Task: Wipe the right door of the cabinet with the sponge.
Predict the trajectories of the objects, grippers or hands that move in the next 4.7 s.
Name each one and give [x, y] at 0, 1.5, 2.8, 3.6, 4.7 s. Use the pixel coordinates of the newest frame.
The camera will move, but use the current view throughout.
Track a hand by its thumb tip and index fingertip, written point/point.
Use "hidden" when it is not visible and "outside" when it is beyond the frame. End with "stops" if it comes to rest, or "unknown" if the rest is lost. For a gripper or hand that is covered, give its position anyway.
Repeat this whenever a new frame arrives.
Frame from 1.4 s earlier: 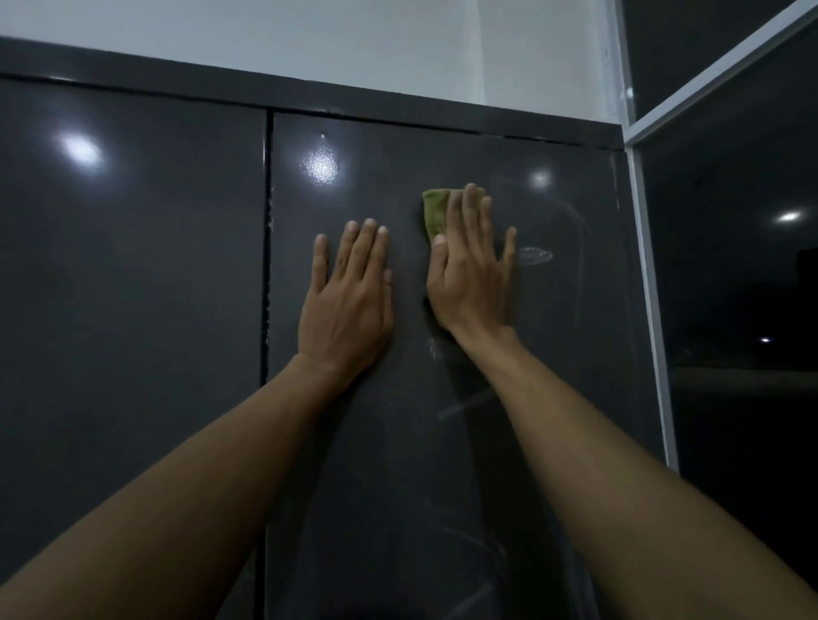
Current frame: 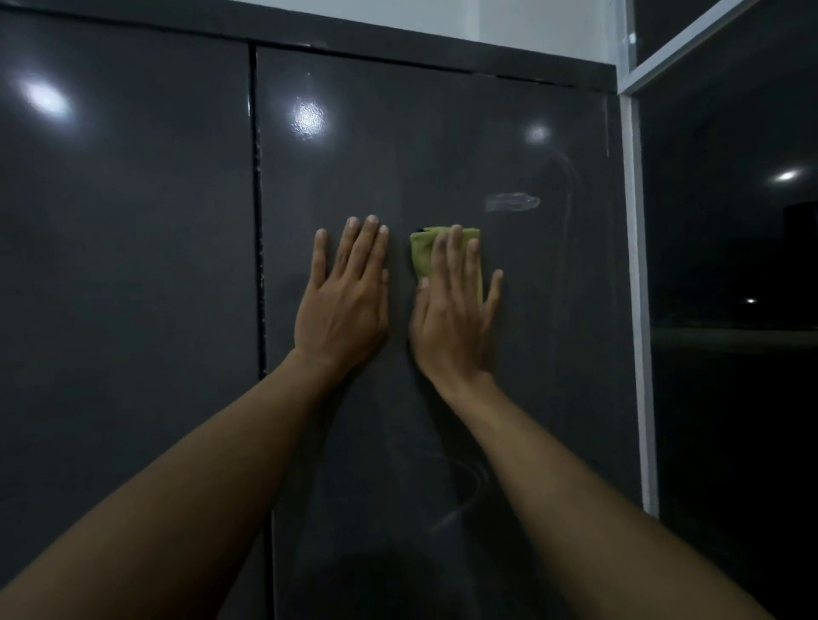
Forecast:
green and black sponge cloth: [446, 261] [472, 323] [469, 416] [476, 431] [443, 586]
left hand: [379, 272]/[375, 227] [385, 343]/[384, 295] [377, 409]/[377, 361] [392, 454]/[399, 408] [394, 523]/[408, 474]
right hand: [430, 282]/[451, 234] [459, 344]/[476, 299] [463, 438]/[465, 390] [471, 454]/[476, 409] [447, 600]/[419, 572]

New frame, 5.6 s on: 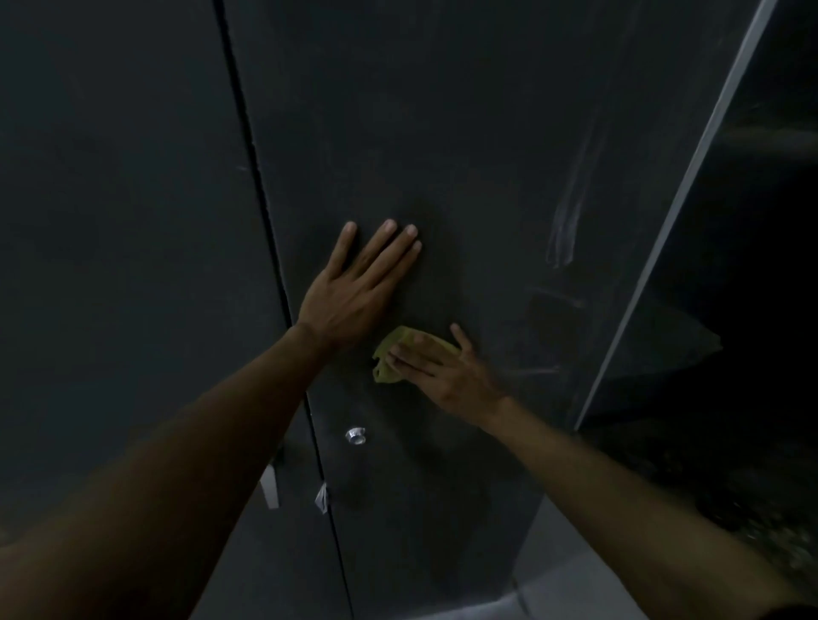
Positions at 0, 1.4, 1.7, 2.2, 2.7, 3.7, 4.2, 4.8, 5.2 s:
green and black sponge cloth: [413, 357] [474, 314] [487, 308] [488, 329] [479, 360] [524, 310] [531, 288] [545, 239] [550, 206]
left hand: [394, 279]/[412, 237] [439, 282]/[445, 240] [447, 280]/[448, 238] [453, 276]/[451, 236] [468, 269]/[469, 228] [456, 290]/[460, 255] [480, 233]/[480, 193] [485, 215]/[486, 177] [494, 193]/[500, 153]
right hand: [421, 361]/[391, 347] [470, 331]/[463, 295] [479, 331]/[485, 291] [478, 352]/[484, 314] [483, 378]/[465, 346] [519, 334]/[523, 295] [515, 312]/[531, 268] [527, 261]/[547, 217] [525, 229]/[552, 183]

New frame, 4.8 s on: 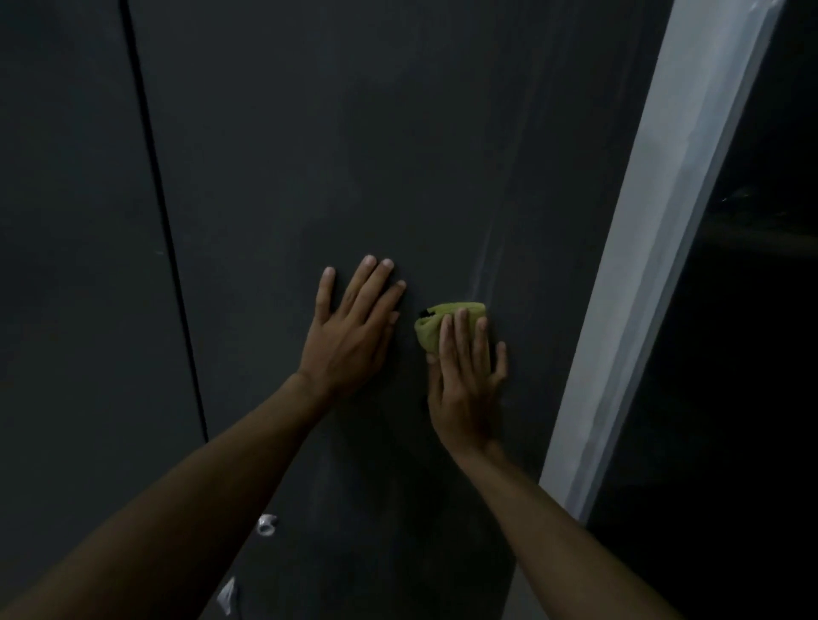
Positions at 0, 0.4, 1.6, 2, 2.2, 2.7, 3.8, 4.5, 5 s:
green and black sponge cloth: [452, 335] [455, 305] [468, 166] [474, 106] [481, 48] outside outside outside outside
left hand: [391, 309]/[394, 274] [399, 289]/[404, 254] [400, 134]/[402, 93] [403, 100]/[407, 58] [409, 82]/[413, 38] [420, 26]/outside outside outside outside
right hand: [436, 355]/[454, 315] [433, 324]/[455, 284] [446, 194]/[459, 141] [448, 140]/[465, 80] [457, 78]/[476, 10] outside outside outside outside

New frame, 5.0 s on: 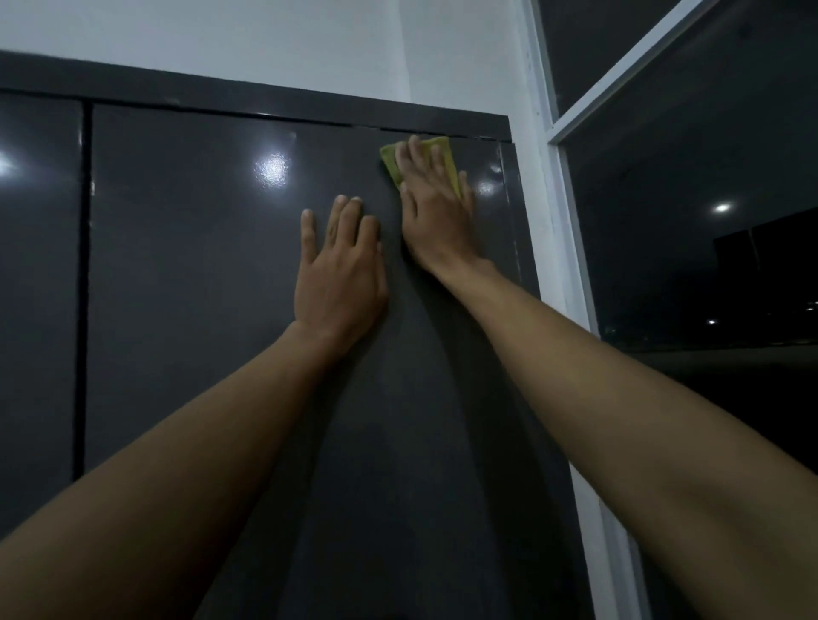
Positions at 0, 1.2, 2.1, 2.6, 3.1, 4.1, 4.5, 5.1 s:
green and black sponge cloth: [421, 169] [472, 196] [498, 254] [494, 285] [474, 334] [496, 371] [501, 393] [516, 411]
left hand: [373, 243]/[369, 229] [426, 263]/[426, 238] [429, 288]/[426, 263] [426, 315]/[423, 290] [427, 350]/[427, 321] [434, 399]/[433, 367] [427, 424]/[429, 374] [427, 433]/[427, 384]
right hand: [411, 183]/[406, 139] [460, 213]/[464, 170] [491, 271]/[501, 228] [487, 312]/[489, 266] [476, 363]/[467, 318] [484, 402]/[490, 354] [493, 425]/[498, 376] [510, 436]/[524, 387]

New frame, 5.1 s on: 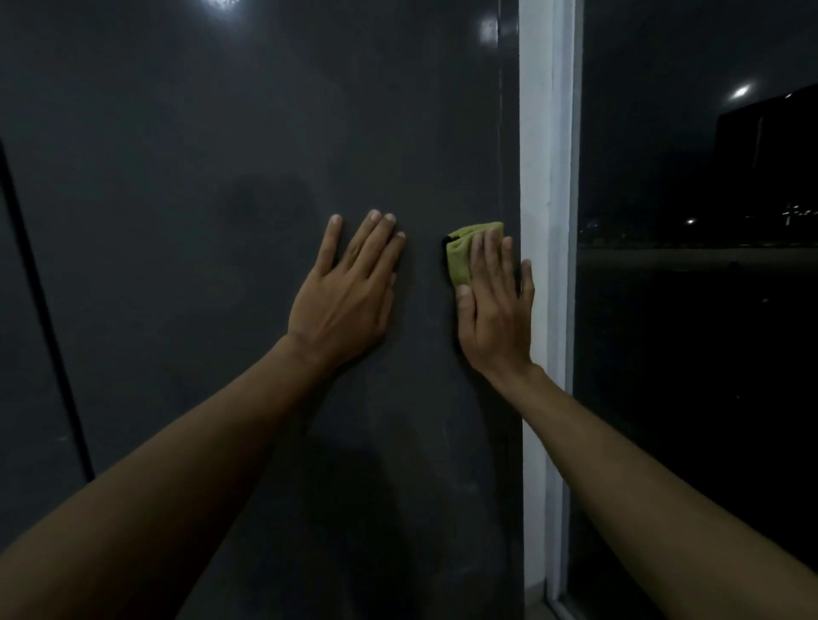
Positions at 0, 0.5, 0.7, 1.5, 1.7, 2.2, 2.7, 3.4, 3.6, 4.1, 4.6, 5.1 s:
green and black sponge cloth: [477, 257] [456, 295] [459, 321] [465, 331] [449, 340] [442, 397] [438, 422] [489, 418] [469, 394] [450, 485] [428, 500] [433, 506]
left hand: [390, 272]/[391, 226] [383, 290]/[387, 243] [383, 295]/[385, 248] [387, 341]/[392, 295] [382, 356]/[387, 312] [373, 383]/[379, 341] [365, 410]/[373, 370] [374, 437]/[381, 398] [377, 447]/[386, 407] [369, 485]/[375, 444] [336, 533]/[342, 491] [346, 567]/[355, 516]
right hand: [469, 280]/[488, 234] [445, 325]/[449, 279] [462, 344]/[454, 303] [460, 356]/[463, 314] [438, 368]/[442, 325] [440, 417]/[429, 385] [437, 434]/[424, 404] [474, 437]/[489, 399] [452, 419]/[464, 378] [443, 506]/[443, 469] [420, 522]/[420, 481] [416, 526]/[434, 485]

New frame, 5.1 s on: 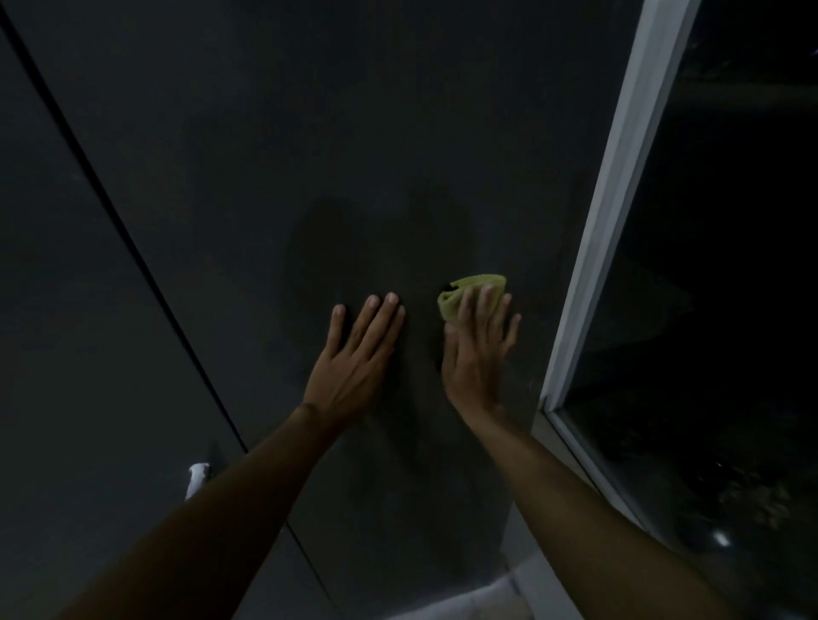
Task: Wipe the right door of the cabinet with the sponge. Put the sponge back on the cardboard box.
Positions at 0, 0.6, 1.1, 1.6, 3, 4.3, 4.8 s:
green and black sponge cloth: [473, 303] [489, 361] [533, 328] [544, 268] outside outside outside
left hand: [385, 347]/[395, 303] [433, 374]/[446, 332] [465, 354]/[472, 316] [469, 353]/[476, 311] outside outside outside
right hand: [453, 320]/[477, 282] [471, 377]/[497, 345] [509, 339]/[546, 310] [521, 285]/[550, 255] outside outside outside

